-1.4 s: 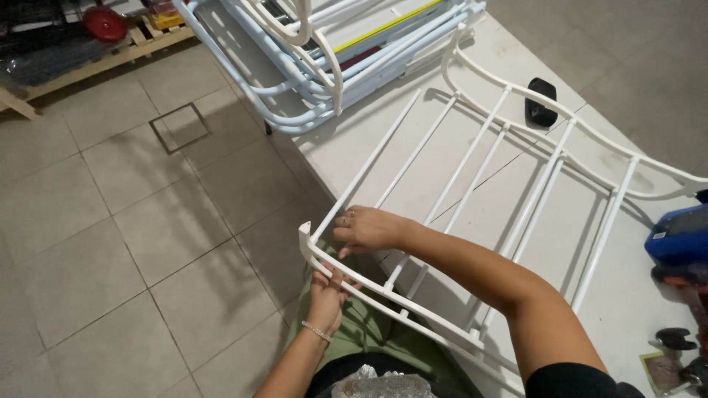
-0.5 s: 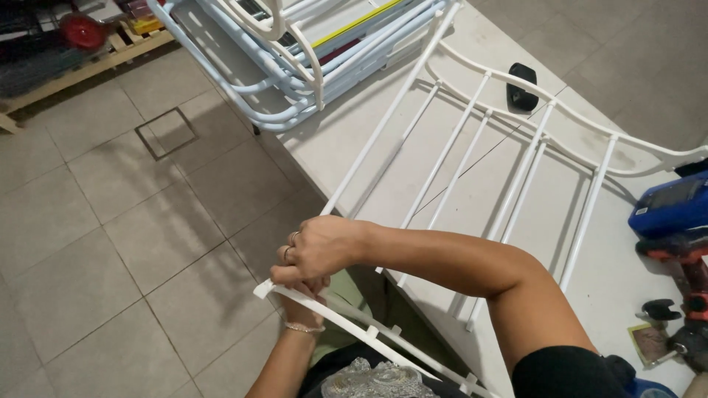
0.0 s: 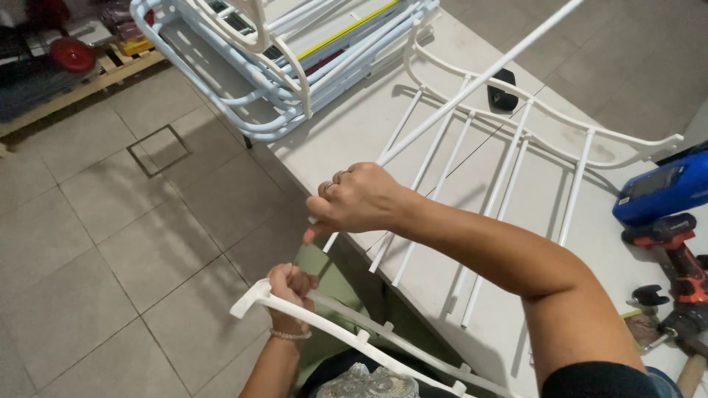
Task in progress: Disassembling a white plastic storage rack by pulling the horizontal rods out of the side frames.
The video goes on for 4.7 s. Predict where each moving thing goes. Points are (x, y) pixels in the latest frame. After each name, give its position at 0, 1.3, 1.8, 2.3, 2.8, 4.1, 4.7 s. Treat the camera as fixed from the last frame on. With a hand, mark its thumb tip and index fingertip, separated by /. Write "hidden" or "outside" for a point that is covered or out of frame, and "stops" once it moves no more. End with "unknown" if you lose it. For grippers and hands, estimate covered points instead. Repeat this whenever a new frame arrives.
white wavy plastic side frame: (374, 337) hidden (278, 158) (327, 147) (345, 122) stops
white rod: (448, 108) (564, 330) (556, 329) (560, 331) (581, 370) (581, 275) (588, 268)
white rod: (425, 166) (425, 166) (425, 166) (425, 166) (425, 166) (419, 181) (427, 181)
right hand: (304, 237)/(325, 206) (490, 203)/(495, 210) (517, 225)/(522, 220) (512, 226)/(521, 222) (499, 227)/(517, 229) (537, 346)/(536, 363) (561, 312)/(545, 328)

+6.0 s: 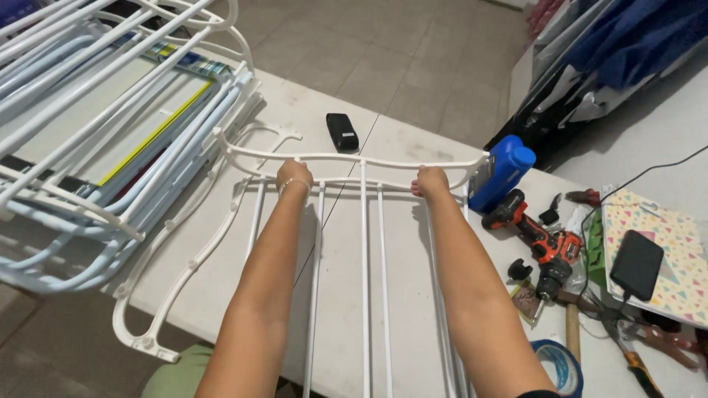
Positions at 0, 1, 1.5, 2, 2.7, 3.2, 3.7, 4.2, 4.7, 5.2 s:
white wavy plastic side frame: (354, 171) (329, 193) stops
white rod: (283, 298) (258, 329) (258, 323) (261, 319) (255, 340) (258, 334) (260, 337) (257, 337) (260, 339) (264, 338)
white rod: (366, 282) (366, 282) (366, 282) (366, 282) (359, 310) (360, 312) (363, 317) (367, 315) (377, 319) (380, 314)
white rod: (445, 287) (445, 326) (480, 322) (473, 317) (457, 311) stops
left hand: (302, 166)/(298, 171) (265, 184)/(266, 191) (268, 187)/(267, 198) (256, 200)/(264, 206) (280, 293)/(269, 274) (269, 373)/(256, 347) (269, 383)/(267, 355) (264, 383)/(267, 356) (265, 387)/(269, 357) (272, 386)/(276, 360)
right hand: (421, 168)/(417, 178) (412, 180)/(402, 194) (445, 195)/(443, 203) (454, 221)/(453, 208) (337, 192)/(337, 199) (339, 177)/(328, 185) (340, 171)/(333, 193) (338, 199)/(334, 195) (332, 182)/(337, 190) (332, 179)/(338, 195)

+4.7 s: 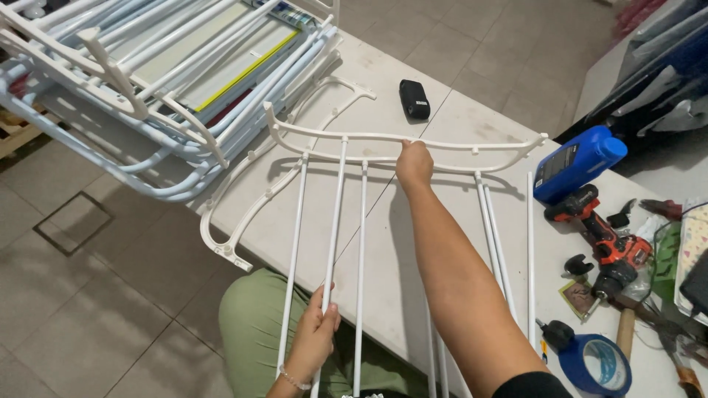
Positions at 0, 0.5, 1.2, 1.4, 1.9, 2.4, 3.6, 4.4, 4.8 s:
white wavy plastic side frame: (398, 150) (399, 151) (396, 149) (386, 154) (384, 147) (381, 144) (391, 145) stops
white rod: (331, 265) (334, 265) (344, 250) (344, 250) (344, 250) (344, 250) (344, 250) (338, 252) (338, 245)
white rod: (427, 276) (430, 273) (430, 264) (431, 265) (441, 263) (532, 272) (519, 254) stops
left hand: (333, 305)/(335, 283) (339, 305)/(341, 286) (401, 151)/(405, 135) (394, 146)/(394, 141) (389, 142)/(391, 139) (392, 173)/(392, 139) (346, 236)/(327, 214) (328, 142)/(336, 129) (327, 132)/(337, 130)
right hand: (408, 141)/(409, 151) (408, 138)/(410, 155) (422, 205)/(423, 207) (423, 199)/(411, 209) (423, 215)/(421, 232) (522, 230)/(524, 218) (509, 225)/(511, 226) (344, 200)/(324, 205) (341, 179)/(334, 184)

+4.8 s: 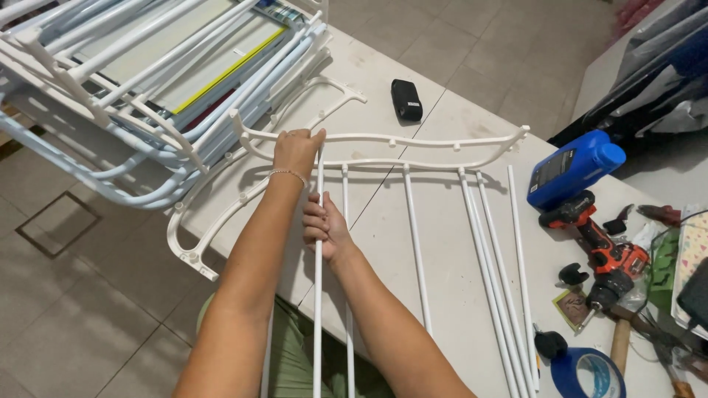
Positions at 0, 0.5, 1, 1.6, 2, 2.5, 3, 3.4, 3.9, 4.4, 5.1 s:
white wavy plastic side frame: (378, 150) (377, 148) (370, 152) (372, 158) (372, 158) (370, 160) (377, 159) (374, 157) (373, 159) (357, 163) (351, 159)
white rod: (319, 268) (327, 267) (397, 269) (532, 286) (520, 277) stops
white rod: (490, 284) (490, 284) (490, 284) (490, 284) (490, 284) (494, 294) (498, 307) (510, 313) (500, 312) (507, 312) (509, 283)
left hand: (312, 140)/(322, 137) (308, 141)/(310, 146) (309, 152)/(312, 132) (282, 251)/(264, 230) (290, 274)/(275, 253) (405, 206)/(409, 175) (415, 155)/(428, 146) (407, 147)/(420, 143) (407, 150)/(418, 148) (396, 152)/(404, 148) (363, 156)/(372, 142)
right hand: (325, 191)/(317, 198) (326, 197)/(315, 211) (398, 252)/(380, 243) (530, 281)/(534, 265) (520, 260)/(520, 250) (480, 242)/(486, 243) (493, 250)/(483, 256) (495, 249)/(486, 265) (493, 256)/(489, 268) (488, 281)/(492, 294) (505, 233)/(510, 230)

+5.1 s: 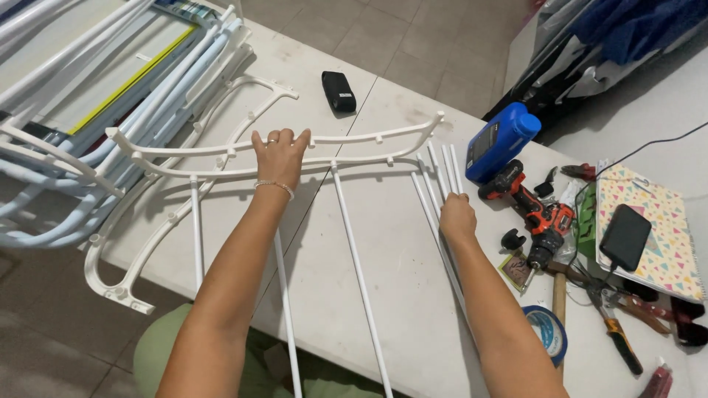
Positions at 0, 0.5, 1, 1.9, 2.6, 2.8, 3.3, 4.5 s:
white wavy plastic side frame: (288, 155) (298, 152) (307, 144) (295, 155) (288, 152) (288, 154) (310, 135) (301, 98)
white rod: (200, 282) (200, 282) (215, 229) (204, 310) (204, 310) (204, 310) (208, 298) (250, 295)
white rod: (284, 287) (284, 287) (292, 277) (288, 284) (288, 284) (288, 284) (295, 276) (375, 230)
white rod: (362, 279) (362, 279) (373, 270) (378, 274) (452, 248) (447, 248) (449, 256) (449, 256)
white rod: (456, 254) (435, 255) stops
left hand: (299, 151)/(306, 135) (308, 142)/(305, 140) (309, 132)/(306, 134) (309, 145)/(305, 146) (246, 150)/(237, 140) (240, 149)/(235, 145) (261, 129)/(258, 124) (239, 114)/(218, 127)
right hand: (447, 207)/(452, 204) (383, 194)/(374, 200) (366, 195)/(356, 210) (362, 210)/(351, 221) (440, 194)/(443, 189) (429, 194)/(434, 192) (319, 211)/(312, 221) (332, 187)/(342, 205)

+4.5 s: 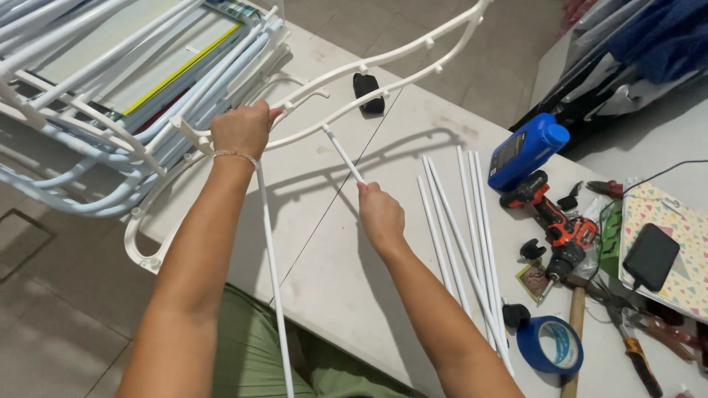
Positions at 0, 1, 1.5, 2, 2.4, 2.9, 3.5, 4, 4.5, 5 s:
white wavy plastic side frame: (337, 97) (344, 112) (353, 137) (349, 150) (343, 150) (347, 147) (338, 151) (343, 156) (352, 153) (341, 152)
white rod: (275, 282) (265, 290) (271, 283) (272, 232) (272, 232) (272, 232) (272, 232) (272, 232) (252, 324) (343, 320)
white rod: (396, 232) (384, 249) (378, 275) (366, 276) (365, 280) (368, 263) (420, 271) (469, 268) (464, 301) (464, 301)
left hand: (278, 110)/(257, 121) (279, 116)/(255, 128) (311, 148)/(308, 136) (326, 175)/(328, 167) (315, 173)/(318, 173) (329, 175)/(327, 172) (314, 176)/(313, 170) (288, 210)/(279, 204) (258, 309)/(267, 323) (324, 304)/(326, 311)
right hand: (360, 185)/(367, 205) (361, 206)/(361, 231) (358, 220)/(353, 230) (344, 218)/(340, 217) (324, 180)/(323, 191) (327, 171)/(325, 189) (367, 172)/(360, 182) (445, 177)/(446, 170) (376, 184)/(373, 179) (304, 263)/(296, 269)

